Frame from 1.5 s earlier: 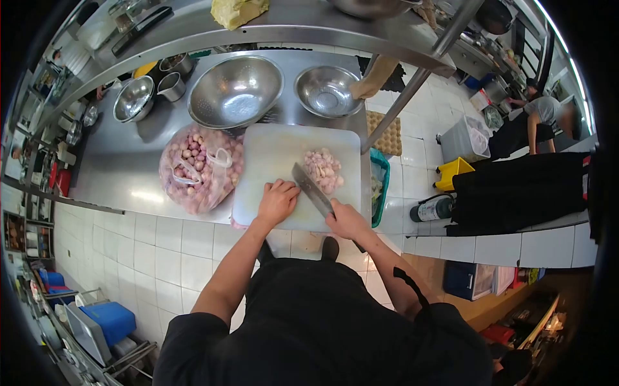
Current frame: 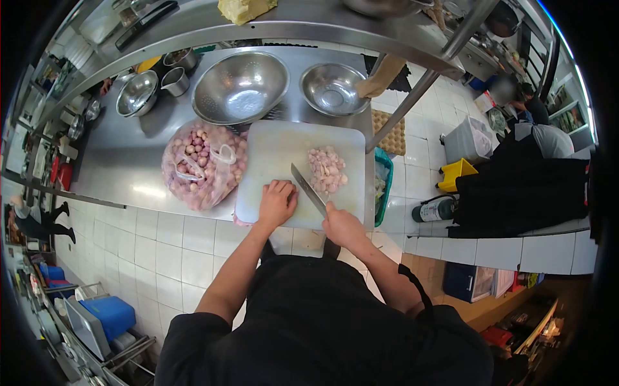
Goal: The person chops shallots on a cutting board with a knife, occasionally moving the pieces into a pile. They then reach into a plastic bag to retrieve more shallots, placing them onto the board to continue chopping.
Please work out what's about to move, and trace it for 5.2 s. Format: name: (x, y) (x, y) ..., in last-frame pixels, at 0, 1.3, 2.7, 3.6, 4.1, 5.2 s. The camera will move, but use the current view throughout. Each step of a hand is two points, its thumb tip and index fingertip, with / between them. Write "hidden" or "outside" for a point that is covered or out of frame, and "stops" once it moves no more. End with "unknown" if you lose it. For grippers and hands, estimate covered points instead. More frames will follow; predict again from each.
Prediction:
peeled shallot: hidden hidden (295, 192) (295, 192) (295, 195) (285, 200)
left hand: (295, 193)/(294, 187) (294, 198)/(294, 192) (292, 198)/(295, 192) (292, 200)/(294, 194) (292, 199)/(294, 193) (285, 202)/(285, 190)

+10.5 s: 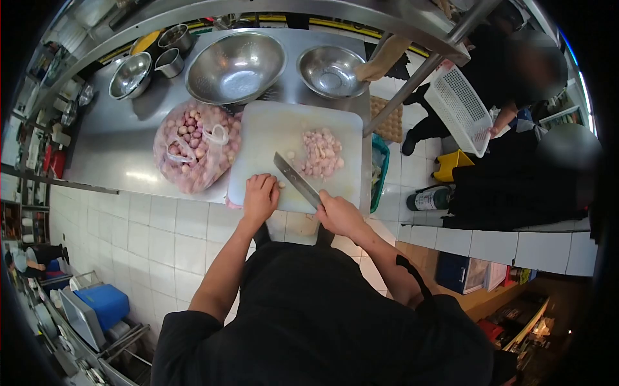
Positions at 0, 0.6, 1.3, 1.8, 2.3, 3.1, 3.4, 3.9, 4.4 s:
kitchen knife: (298, 180) (297, 185) (291, 177) (294, 183) (287, 173) (296, 176) (297, 170) (293, 177) (292, 175)
right hand: (319, 207)/(324, 200) (318, 210)/(321, 203) (315, 206)/(318, 199) (316, 208)/(320, 201) (311, 197)/(315, 189) (313, 197)/(315, 188) (315, 195)/(317, 184) (313, 196)/(316, 186) (316, 198)/(319, 191)

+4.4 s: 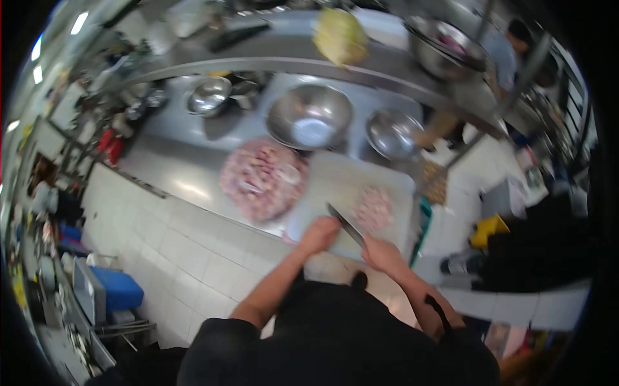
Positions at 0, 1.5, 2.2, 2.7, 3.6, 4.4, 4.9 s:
kitchen knife: (347, 225) (344, 227) (344, 226) (343, 227) (342, 228) (343, 225) (359, 222)

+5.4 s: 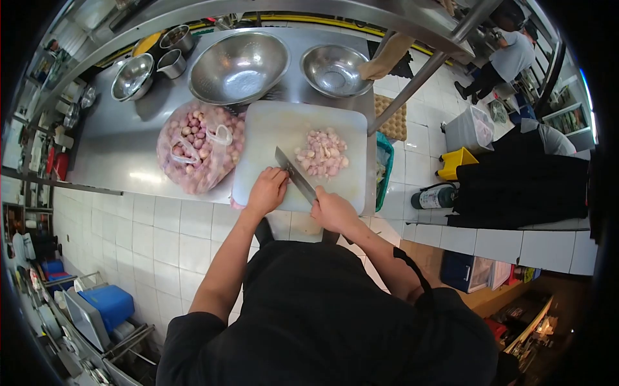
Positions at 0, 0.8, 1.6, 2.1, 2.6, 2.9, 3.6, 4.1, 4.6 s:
peeled shallot: (287, 174) (287, 176) (287, 175) (286, 176) (273, 186) (279, 177) (285, 174) stops

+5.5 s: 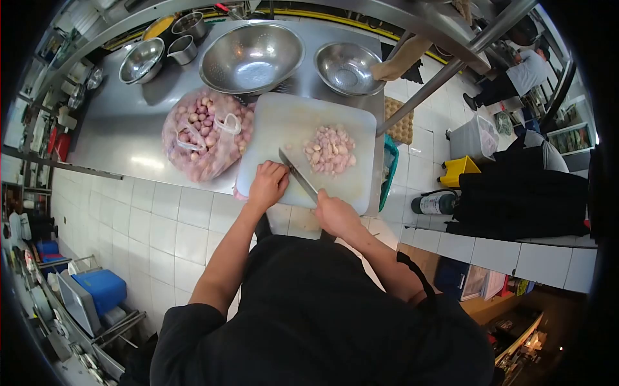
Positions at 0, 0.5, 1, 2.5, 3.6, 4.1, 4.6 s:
kitchen knife: (299, 175) (298, 176) (296, 175) (296, 171) (295, 171) (304, 163) (308, 165)
right hand: (319, 206)/(322, 199) (320, 205)/(323, 199) (316, 204)/(321, 199) (320, 199)/(321, 192) (318, 198)/(319, 193) (325, 192)/(327, 187) (325, 194)/(329, 189)

